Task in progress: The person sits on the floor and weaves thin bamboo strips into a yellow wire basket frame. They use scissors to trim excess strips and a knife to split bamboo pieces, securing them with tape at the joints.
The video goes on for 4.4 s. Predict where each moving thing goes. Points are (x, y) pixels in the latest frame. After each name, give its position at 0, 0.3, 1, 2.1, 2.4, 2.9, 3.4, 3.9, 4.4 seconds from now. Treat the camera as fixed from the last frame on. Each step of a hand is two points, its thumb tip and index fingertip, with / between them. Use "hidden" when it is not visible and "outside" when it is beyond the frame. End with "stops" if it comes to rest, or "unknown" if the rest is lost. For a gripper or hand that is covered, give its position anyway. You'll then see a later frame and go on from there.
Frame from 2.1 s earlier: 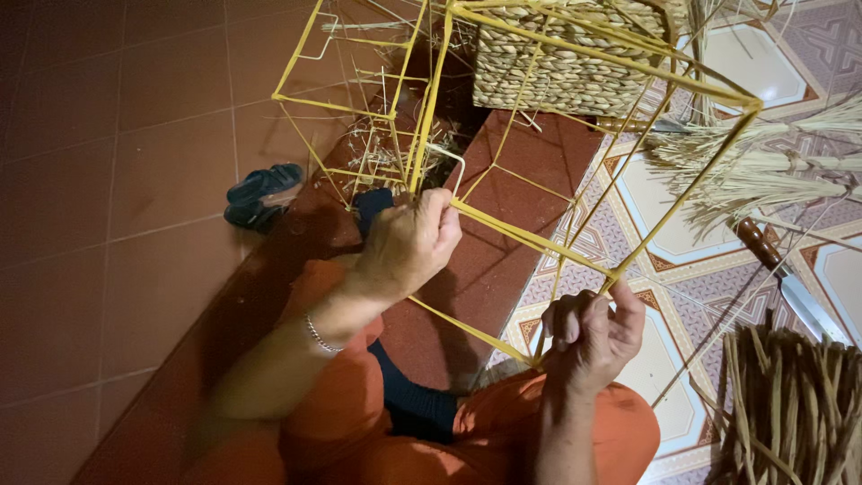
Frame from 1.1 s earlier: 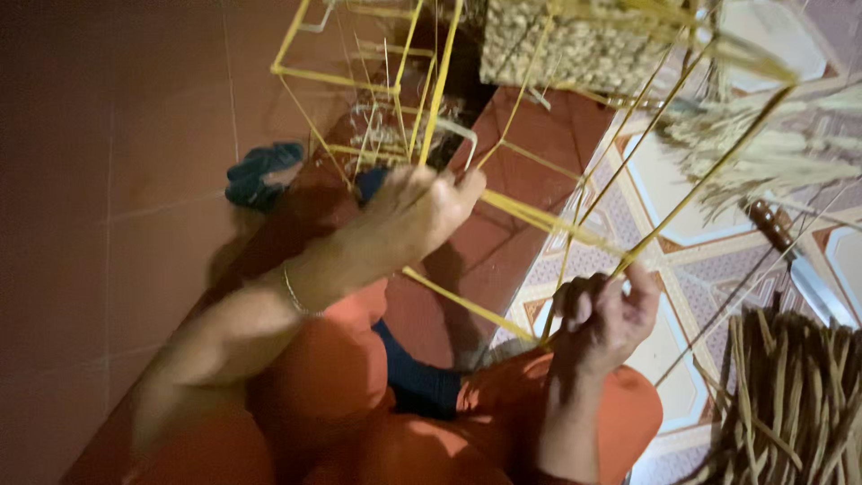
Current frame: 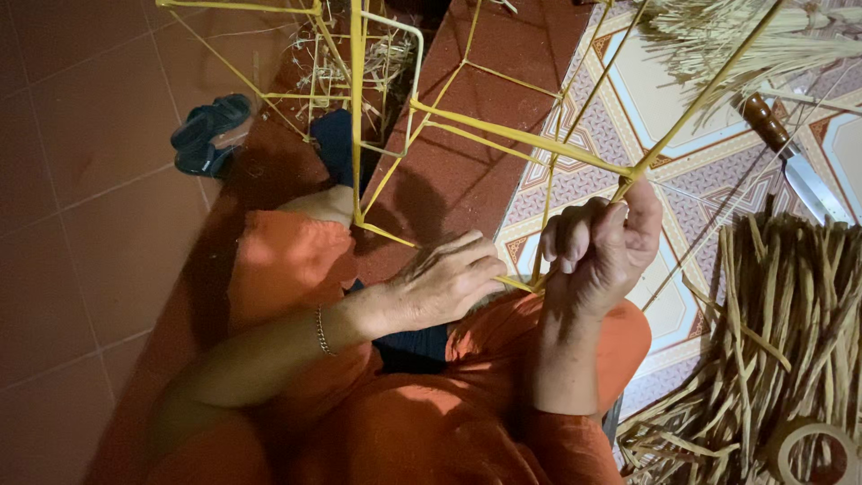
yellow wire basket frame: (519, 88) (518, 89) (512, 91) (504, 83) (512, 85) (519, 86) (539, 96) (559, 98) (629, 89)
left hand: (498, 289)/(498, 276) (500, 284)/(497, 275) (498, 284)/(513, 281) (509, 302)/(514, 293) (519, 299)/(508, 298) (459, 280)/(449, 272) (490, 288)/(493, 275) (428, 275)/(420, 239) (497, 231)/(490, 230)
right hand: (620, 212)/(624, 183) (619, 214)/(625, 185) (613, 215)/(612, 188) (598, 224)/(613, 191) (599, 228)/(615, 198) (626, 230)/(630, 203) (649, 235)/(656, 213) (671, 241)/(682, 216) (704, 270)/(730, 248)

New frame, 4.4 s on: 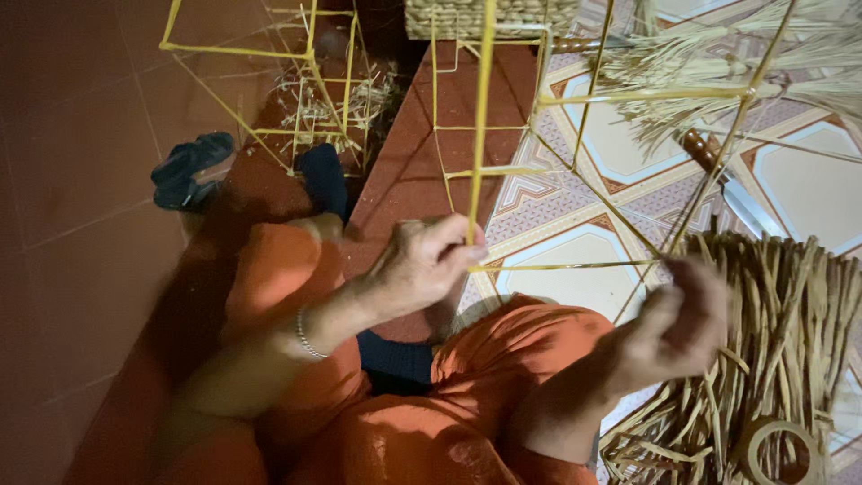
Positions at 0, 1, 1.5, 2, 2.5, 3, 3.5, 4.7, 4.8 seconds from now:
yellow wire basket frame: (586, 121) (618, 144) (602, 167) (605, 168) (591, 165) stops
left hand: (479, 247)/(472, 247) (468, 218)/(471, 207) (521, 236)/(519, 234) (517, 234)/(517, 230) (506, 231)/(512, 229) (499, 250)/(508, 245) (505, 252)/(513, 236) (514, 252)/(539, 215) (526, 237)/(554, 205)
right hand: (661, 274)/(680, 254) (678, 279)/(667, 272) (734, 301)/(708, 293) (736, 301)/(713, 288) (724, 293)/(702, 282) (739, 297)/(716, 288) (740, 296)/(714, 287) (744, 297)/(715, 291) (747, 300)/(721, 291)

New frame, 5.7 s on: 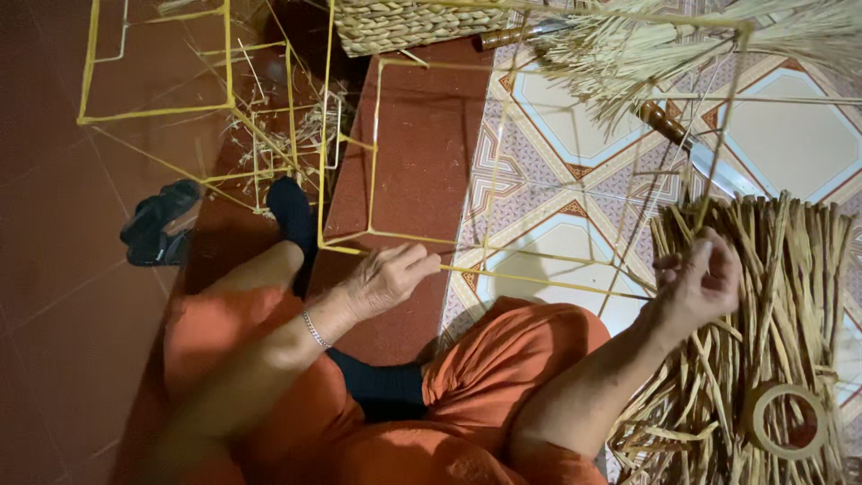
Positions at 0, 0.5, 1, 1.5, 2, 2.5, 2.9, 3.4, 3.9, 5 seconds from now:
yellow wire basket frame: (519, 155) (491, 159) (488, 155) (481, 155) (492, 177) (506, 194) (437, 186) (479, 164) (473, 188) (430, 210)
left hand: (421, 266)/(429, 263) (434, 259)/(436, 229) (354, 251)/(342, 229) (340, 242)/(348, 240) (284, 176)/(296, 172) (299, 219)/(310, 198) (342, 251)/(339, 246) (331, 215)/(334, 206) (326, 203)/(325, 186) (285, 215)/(277, 212)
right hand: (705, 240)/(702, 236) (680, 213)/(680, 206) (621, 259)/(621, 250) (642, 257)/(643, 245) (739, 246)/(732, 247) (720, 298)/(716, 260) (584, 285)/(579, 278) (678, 246)/(673, 239) (673, 217)/(647, 230) (617, 119)/(630, 79)

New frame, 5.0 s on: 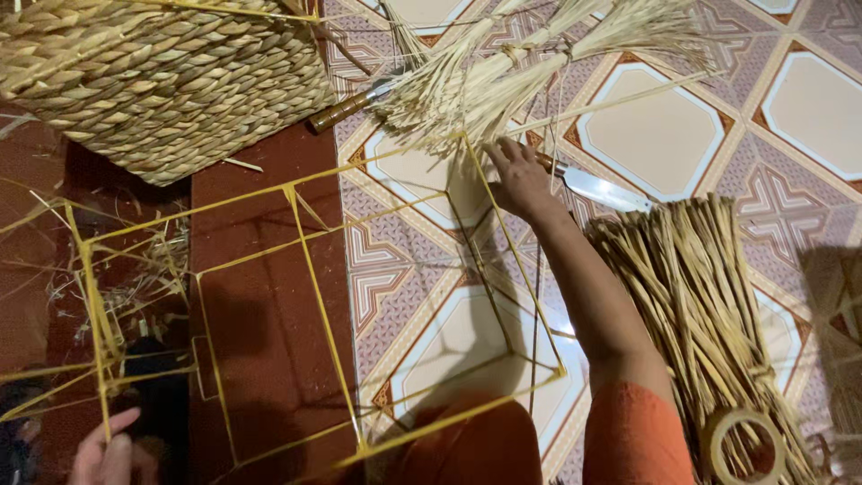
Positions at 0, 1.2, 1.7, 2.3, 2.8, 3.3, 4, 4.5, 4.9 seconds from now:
yellow wire basket frame: (323, 323) (276, 328) (245, 330) (300, 318) (326, 300) (320, 294) (336, 301) (337, 305) (349, 294)
thick tied bundle of pale bamboo strips: (509, 58) (509, 58) (477, 22) (570, 17) (571, 104) (571, 104) (571, 104) (592, 83) (728, 30)
thin tied bundle of pale bamboo strips: (458, 51) (458, 51) (458, 51) (513, 34) (517, 81) (506, 81) (471, 196) stops
left hand: (122, 420)/(118, 410) (121, 429)/(125, 424) (131, 425)/(137, 417) (127, 415)/(136, 404) (141, 401)/(177, 361) (151, 380)/(173, 353) (178, 399)/(179, 370) (157, 389)/(183, 366) (166, 389)/(172, 374)
right hand: (485, 186)/(484, 143) (487, 40)/(485, 31) (441, 80)/(415, 48) (561, 40)/(562, 20) (584, 164)/(603, 125) (503, 198)/(476, 160) (584, 159)/(607, 137) (598, 153)/(609, 150) (746, 138)/(756, 117)

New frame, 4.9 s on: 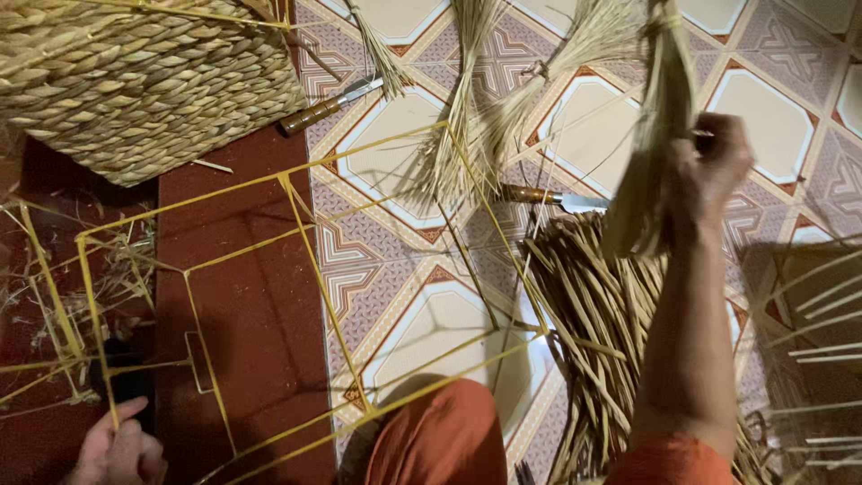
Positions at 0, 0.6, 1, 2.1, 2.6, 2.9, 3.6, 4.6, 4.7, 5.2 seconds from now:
yellow wire basket frame: (323, 296) (280, 308) (271, 317) (287, 331) (293, 320) (282, 343) (307, 398) stops
thick tied bundle of pale bamboo strips: (664, 47) (487, 183) (508, 306) stops
single flat dried straw strip: hidden hidden hidden (602, 336) (629, 353) (538, 426) outside (360, 473) outside (422, 452)
left hand: (133, 398)/(139, 383) (90, 439)/(105, 419) (74, 437)/(104, 423) (107, 442)/(132, 427) (109, 433)/(134, 419) (102, 461)/(66, 445) outside outside/(396, 466) (410, 477)/(414, 471) outside
right hand: (688, 143)/(696, 124) (501, 262)/(502, 249) (515, 359)/(524, 351) (589, 376)/(587, 363) (627, 400)/(629, 398) (549, 433)/(545, 431) outside (440, 436)/(434, 437) (450, 423)/(444, 429) (517, 352)/(507, 357)

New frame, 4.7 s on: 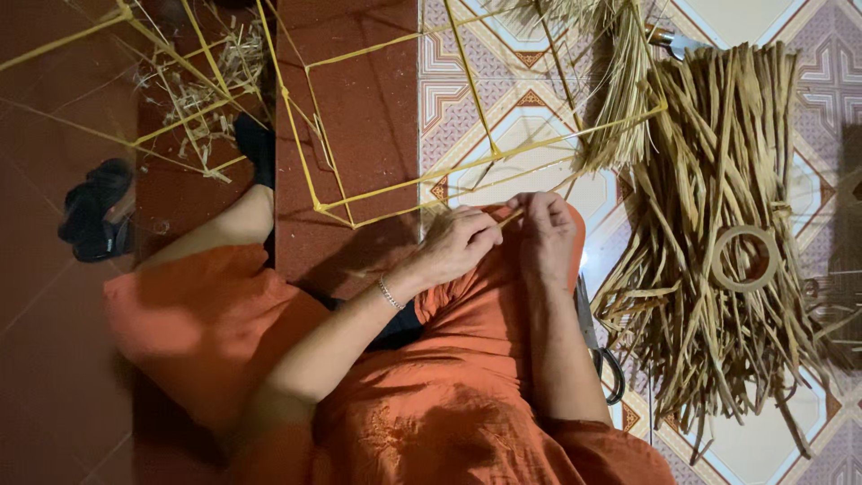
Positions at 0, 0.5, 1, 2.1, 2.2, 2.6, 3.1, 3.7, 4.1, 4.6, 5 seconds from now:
single flat dried straw strip: (451, 242) (501, 233) (493, 244) (499, 241) (500, 253) (421, 277) (395, 273) (388, 272) (387, 272) (391, 242) (415, 230)
left hand: (498, 229)/(499, 230) (466, 257)/(459, 276) (428, 292)/(423, 312) (356, 303)/(357, 300) (358, 306)/(357, 303) (364, 264)/(363, 261) (333, 206)/(348, 206) (326, 211)/(326, 202) (339, 219)/(336, 213) (335, 222)/(330, 202) (335, 221)/(336, 212)
right hand: (538, 198)/(529, 207) (609, 159)/(596, 167) (623, 145)/(613, 149) (660, 158)/(659, 136) (659, 158)/(656, 132) (472, 268)/(459, 255) (402, 238)/(384, 224) (374, 229)/(374, 223) (374, 250)/(381, 251) (351, 172)/(336, 177) (415, 184)/(408, 199)

